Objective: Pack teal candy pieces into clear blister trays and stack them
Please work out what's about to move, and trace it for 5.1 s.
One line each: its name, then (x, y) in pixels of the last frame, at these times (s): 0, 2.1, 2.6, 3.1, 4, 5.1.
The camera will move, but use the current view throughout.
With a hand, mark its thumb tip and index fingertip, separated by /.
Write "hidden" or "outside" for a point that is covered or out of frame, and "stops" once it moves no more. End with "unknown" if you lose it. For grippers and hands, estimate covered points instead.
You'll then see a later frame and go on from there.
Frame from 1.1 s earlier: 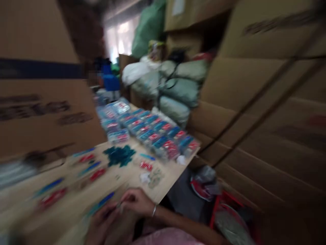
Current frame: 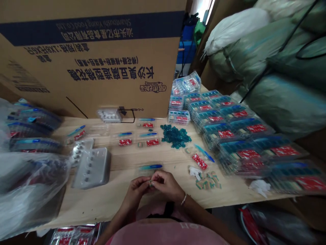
small green and beige packet: (151, 183) hidden hidden (149, 171) (136, 162) (128, 142)
right hand: (152, 183)/(151, 184) (152, 175)/(155, 176) (155, 178)/(156, 175) (149, 172)/(150, 172) (138, 165)/(138, 163) (127, 146)/(127, 145)

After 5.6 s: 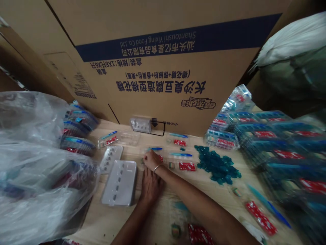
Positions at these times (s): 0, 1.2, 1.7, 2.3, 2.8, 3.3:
small green and beige packet: hidden hidden hidden (260, 242) (234, 231) (178, 230)
left hand: (160, 178)/(158, 168) outside unknown
right hand: (146, 160)/(144, 161) outside unknown

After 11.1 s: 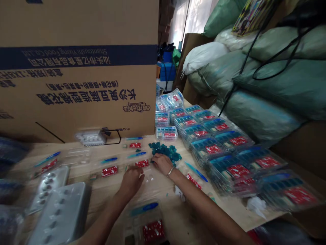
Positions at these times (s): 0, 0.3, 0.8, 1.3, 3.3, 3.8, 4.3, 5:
teal square candy piece: (152, 161) (156, 178) (152, 180) (152, 177) (152, 177) (152, 177) (152, 177) hidden
teal square candy piece: hidden hidden hidden (153, 160) hidden hidden (144, 179) hidden
teal square candy piece: hidden hidden hidden (162, 166) hidden (147, 182) (154, 175) hidden
left hand: (139, 176)/(141, 177) (137, 185)/(139, 187) (138, 184)/(140, 186) (151, 163)/(154, 160) unknown
right hand: (157, 163)/(155, 164) (159, 176)/(155, 177) (154, 182)/(151, 183) (162, 165)/(160, 167) (166, 185)/(161, 182) (150, 186)/(147, 188) (151, 156)/(148, 158) (140, 194)/(139, 189)

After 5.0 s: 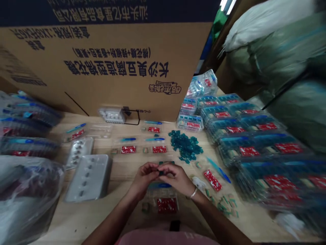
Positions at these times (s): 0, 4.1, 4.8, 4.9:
teal square candy piece: (161, 173) (179, 182) (171, 189) (171, 188)
left hand: (161, 172)/(158, 168) (176, 172)/(176, 169) (176, 197)/(171, 195) (174, 195)/(171, 194)
right hand: (159, 177)/(158, 172) (180, 181)/(176, 177) (172, 197)/(169, 190) (171, 195)/(169, 189)

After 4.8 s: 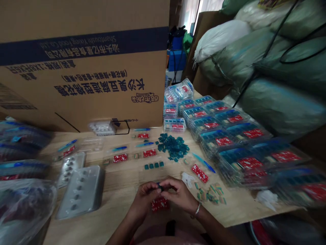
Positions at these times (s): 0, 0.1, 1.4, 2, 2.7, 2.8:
teal square candy piece: (159, 186) (158, 185) (156, 179) (148, 179) (141, 181) (141, 181)
left hand: (162, 190)/(159, 191) (160, 189)/(159, 191) (155, 178)/(152, 179) (147, 180)/(142, 177) (139, 181)/(136, 176) (138, 179)/(136, 174)
right hand: (160, 194)/(158, 188) (160, 192)/(158, 187) (159, 181)/(159, 184) (149, 181)/(150, 178) (143, 185)/(145, 183) (142, 187)/(143, 185)

